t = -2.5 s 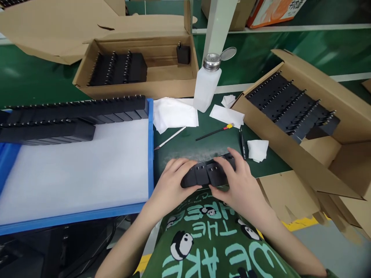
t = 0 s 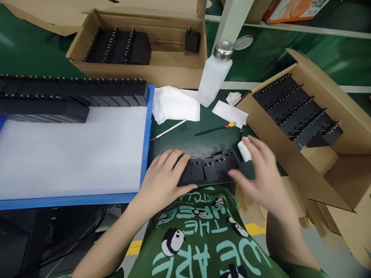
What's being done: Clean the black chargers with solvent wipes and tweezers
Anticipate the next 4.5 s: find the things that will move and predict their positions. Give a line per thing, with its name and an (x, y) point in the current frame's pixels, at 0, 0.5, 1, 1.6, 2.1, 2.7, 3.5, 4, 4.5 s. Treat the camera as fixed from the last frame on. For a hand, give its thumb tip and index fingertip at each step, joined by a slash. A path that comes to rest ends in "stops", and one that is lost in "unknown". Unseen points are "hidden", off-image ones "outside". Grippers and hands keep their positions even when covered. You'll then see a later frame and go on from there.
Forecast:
black charger: hidden hidden (158, 185) (176, 189) (181, 192) (190, 188) (199, 192) (239, 145) (189, 151)
black charger: (185, 173) (183, 172) (152, 169) (173, 171) (175, 174) (186, 170) (190, 173) (176, 172) (167, 170)
black charger: (197, 170) (194, 168) (147, 147) (171, 147) (172, 150) (186, 146) (185, 149) (158, 145) (145, 145)
black charger: (210, 170) (213, 173) (283, 164) (298, 164) (219, 172) (234, 182) stops
black charger: (220, 165) (222, 161) (248, 163) (249, 162) (223, 157) (227, 159) stops
black charger: (231, 161) (229, 162) (228, 163) (228, 164) (233, 160) (237, 156) stops
left hand: (193, 181)/(189, 157) (194, 174)/(190, 156) (136, 147)/(166, 141) (156, 152)/(183, 141) (153, 148)/(184, 147) (170, 143)/(195, 147) (163, 148)/(193, 149) (135, 141)/(167, 146) (117, 146)/(153, 143)
right hand: (227, 167)/(237, 139) (210, 175)/(210, 161) (279, 155)/(252, 143) (284, 152)/(255, 142) (211, 172)/(211, 156) (250, 164)/(248, 153) (206, 194)/(217, 160) (245, 156)/(257, 135) (198, 159)/(197, 155)

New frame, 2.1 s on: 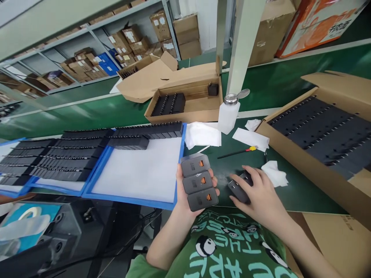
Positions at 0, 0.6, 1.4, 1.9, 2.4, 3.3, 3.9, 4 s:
black charger: (203, 199) (211, 198) (216, 200) (246, 165) (212, 171) hidden hidden hidden
black charger: (198, 182) (206, 181) (209, 184) (200, 184) (194, 182) (210, 186) (217, 193) (219, 194)
black charger: (195, 165) (205, 164) (204, 166) (188, 163) (181, 163) (199, 171) (204, 173) (207, 174)
black charger: (237, 191) (245, 181) stops
black charger: (250, 180) (257, 178) stops
left hand: (185, 164)/(204, 165) (195, 161)/(213, 165) (191, 164)/(212, 167) (175, 160)/(194, 165) (166, 163)/(185, 162) unknown
right hand: (234, 193)/(232, 176) (268, 185)/(261, 173) (219, 199)/(223, 172) (251, 173)/(257, 156) (220, 178)/(218, 174) (204, 191)/(214, 162) (206, 198)/(209, 170) (210, 209)/(214, 172)

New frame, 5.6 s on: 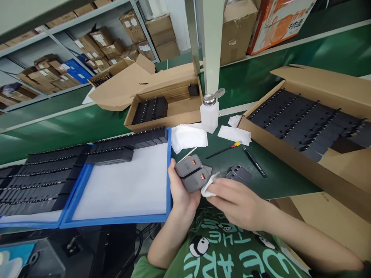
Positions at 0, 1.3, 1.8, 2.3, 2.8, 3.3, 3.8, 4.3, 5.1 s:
black charger: (197, 180) (189, 181) (189, 183) (184, 186) (185, 190) (180, 198) (181, 192) (188, 188) (192, 184)
black charger: (188, 166) (176, 168) (179, 169) (159, 187) (158, 191) (151, 208) (160, 181) (165, 181) (181, 173)
crumpled white wipe: (209, 186) (199, 183) (195, 190) (191, 197) (194, 206) (194, 205) (214, 175) (197, 213) (202, 190)
left hand: (174, 157)/(191, 160) (154, 165)/(176, 160) (156, 165)/(178, 162) (130, 207)/(150, 180) (121, 202)/(148, 177) (110, 235)/(142, 192) (131, 182)/(166, 170) (137, 182)/(166, 171) (156, 168)/(181, 162)
right hand: (217, 200)/(203, 202) (210, 199)/(196, 198) (202, 200)/(190, 204) (200, 207)/(190, 215) (201, 217)/(191, 224) (203, 211)/(190, 220) (218, 184)/(210, 188) (194, 209)/(201, 209) (214, 190)/(205, 197)

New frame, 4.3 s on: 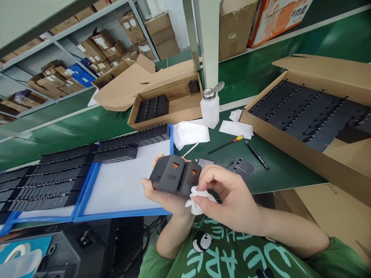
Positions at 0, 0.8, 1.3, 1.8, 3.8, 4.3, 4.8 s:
black charger: (190, 178) (194, 176) (194, 177) (183, 182) (192, 184) (188, 184) (201, 181)
black charger: (168, 173) (182, 166) (180, 164) (177, 162) (186, 167) (185, 166) (192, 165)
crumpled white wipe: (199, 201) (202, 182) (215, 159) (197, 179) (218, 159) (201, 176) (237, 149)
left hand: (141, 173)/(168, 163) (159, 162)/(183, 155) (161, 159)/(183, 155) (158, 157)/(181, 156) (176, 159)/(193, 162) (174, 157)/(190, 159) (178, 155)/(194, 155)
right hand: (196, 198)/(202, 197) (215, 180)/(206, 186) (214, 178)/(204, 179) (210, 183)/(201, 186) (236, 178)/(218, 174) (221, 187)/(205, 184) (224, 179)/(218, 141)

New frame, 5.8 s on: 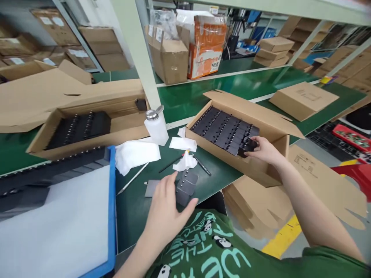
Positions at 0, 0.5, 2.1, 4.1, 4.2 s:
black charger: (183, 198) hidden (148, 229) hidden hidden
black charger: (187, 188) hidden (146, 206) hidden hidden
black charger: (190, 178) (190, 178) (161, 175) hidden hidden
crumpled white wipe: (185, 162) (185, 162) (185, 162) (155, 177) (153, 183)
left hand: (190, 195)/(177, 174) (201, 181)/(189, 171) (128, 186)/(156, 183) unknown

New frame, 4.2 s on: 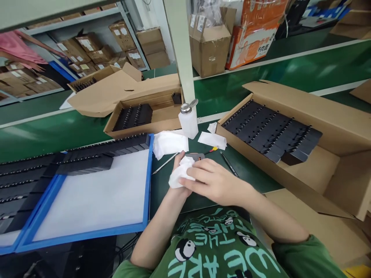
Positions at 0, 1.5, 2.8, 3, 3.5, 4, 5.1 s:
black charger: (197, 158) (197, 158) (197, 158) (197, 158) (179, 177) (182, 182) (180, 184)
black charger: hidden (183, 194) (306, 175) (293, 167) hidden hidden hidden
black charger: hidden (178, 175) (305, 163) (297, 160) hidden hidden hidden
crumpled white wipe: (181, 173) (223, 156) (221, 164) (221, 164) (221, 164) (221, 164) (194, 186)
right hand: (199, 182)/(190, 184) (228, 155)/(217, 157) (322, 183)/(309, 161) (302, 176)/(293, 159) (243, 185)/(240, 160) (203, 193)/(201, 172) (185, 183)/(195, 176)

